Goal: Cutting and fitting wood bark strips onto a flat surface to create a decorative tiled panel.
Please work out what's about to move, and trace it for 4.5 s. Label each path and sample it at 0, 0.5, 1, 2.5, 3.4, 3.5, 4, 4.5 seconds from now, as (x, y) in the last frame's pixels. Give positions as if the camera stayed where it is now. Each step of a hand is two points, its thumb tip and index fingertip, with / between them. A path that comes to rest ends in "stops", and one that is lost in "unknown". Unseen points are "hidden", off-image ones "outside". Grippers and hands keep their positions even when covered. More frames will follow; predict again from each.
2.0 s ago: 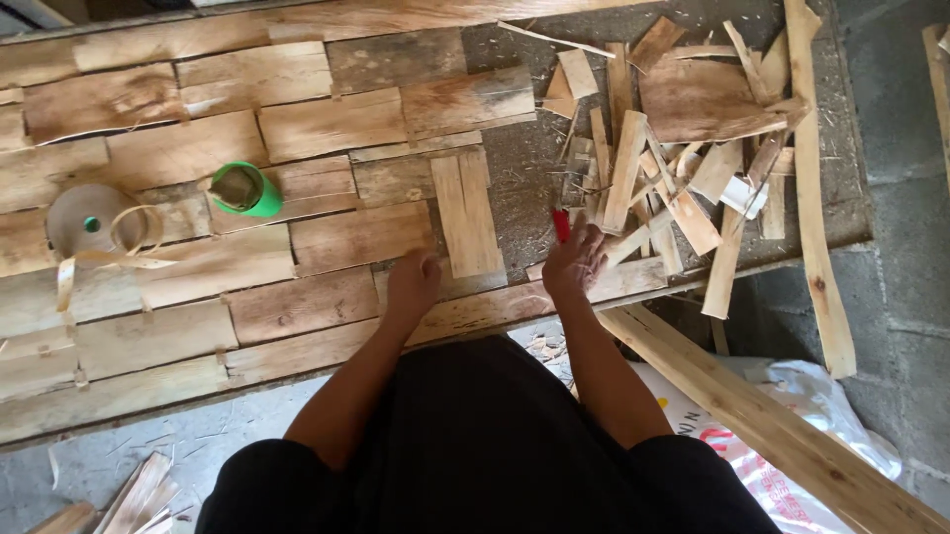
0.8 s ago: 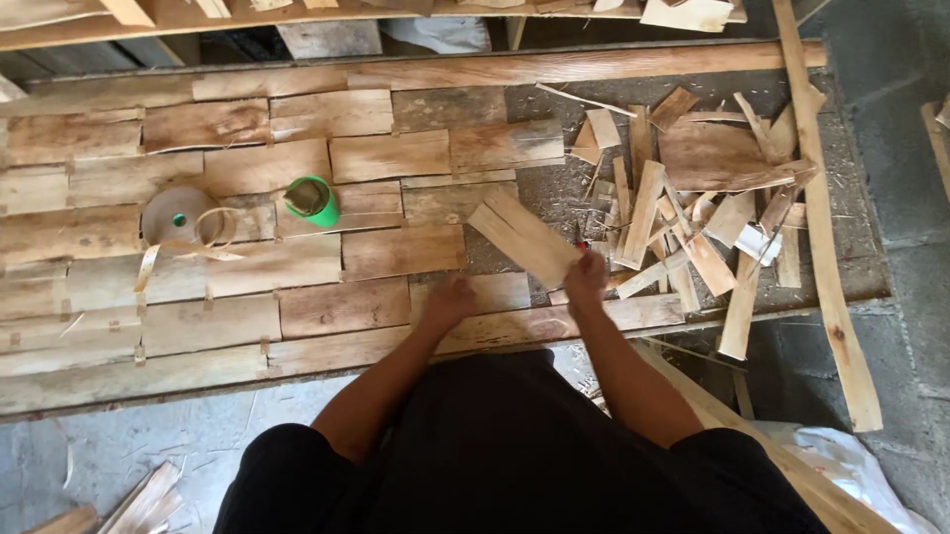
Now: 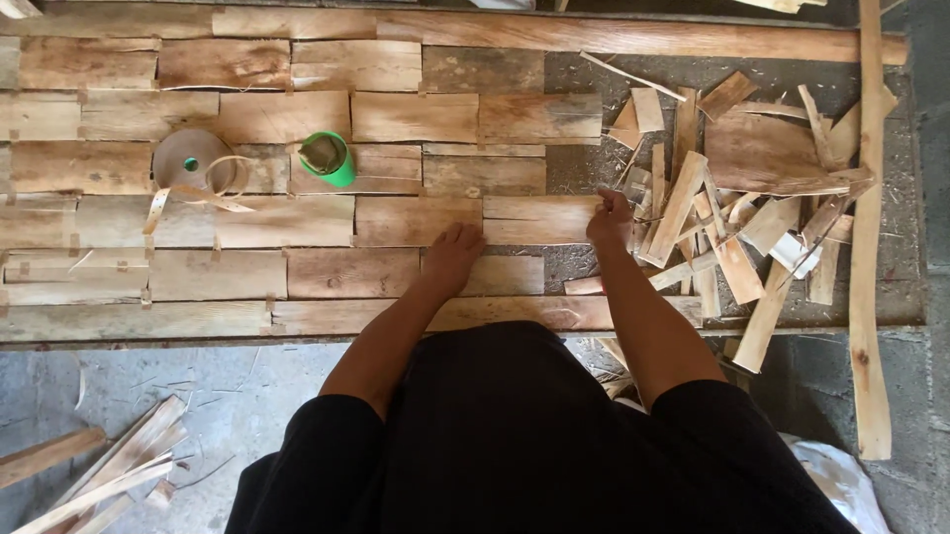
right hand: (602, 205)/(601, 190) (597, 202)/(596, 188) (590, 204)/(591, 191) (522, 244)/(525, 201) (526, 239)/(520, 200) (527, 240)/(520, 200) (523, 239)/(519, 200) (592, 220)/(613, 208)

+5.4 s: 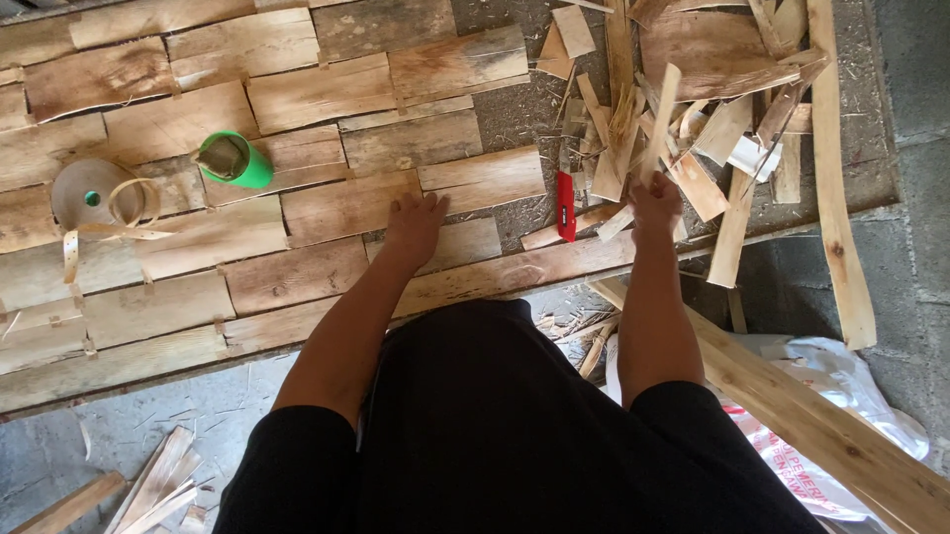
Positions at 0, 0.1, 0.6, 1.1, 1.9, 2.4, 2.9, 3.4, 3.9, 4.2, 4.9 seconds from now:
narrow pale wood strip: (659, 126) (667, 130) (478, 187) (430, 244) (431, 235) (430, 234) (432, 242) (468, 197) (478, 187) stops
left hand: (430, 228)/(444, 194) (427, 229)/(445, 192) (426, 230)/(431, 225) (390, 244)/(376, 239) (381, 254)/(377, 250) (377, 255)/(375, 250) (375, 248)/(373, 246) (453, 233)/(448, 224) (453, 224)/(463, 197) (456, 223)/(474, 196) (459, 223)/(473, 196)
right hand: (634, 177)/(647, 173) (637, 180)/(643, 173) (510, 241)/(506, 236) (490, 241)/(483, 232) (502, 226)/(498, 217) (502, 226)/(498, 214) (498, 243)/(505, 237) (497, 254)/(498, 251) (496, 244)/(497, 242) (494, 244)/(497, 244) (538, 226)/(547, 217)

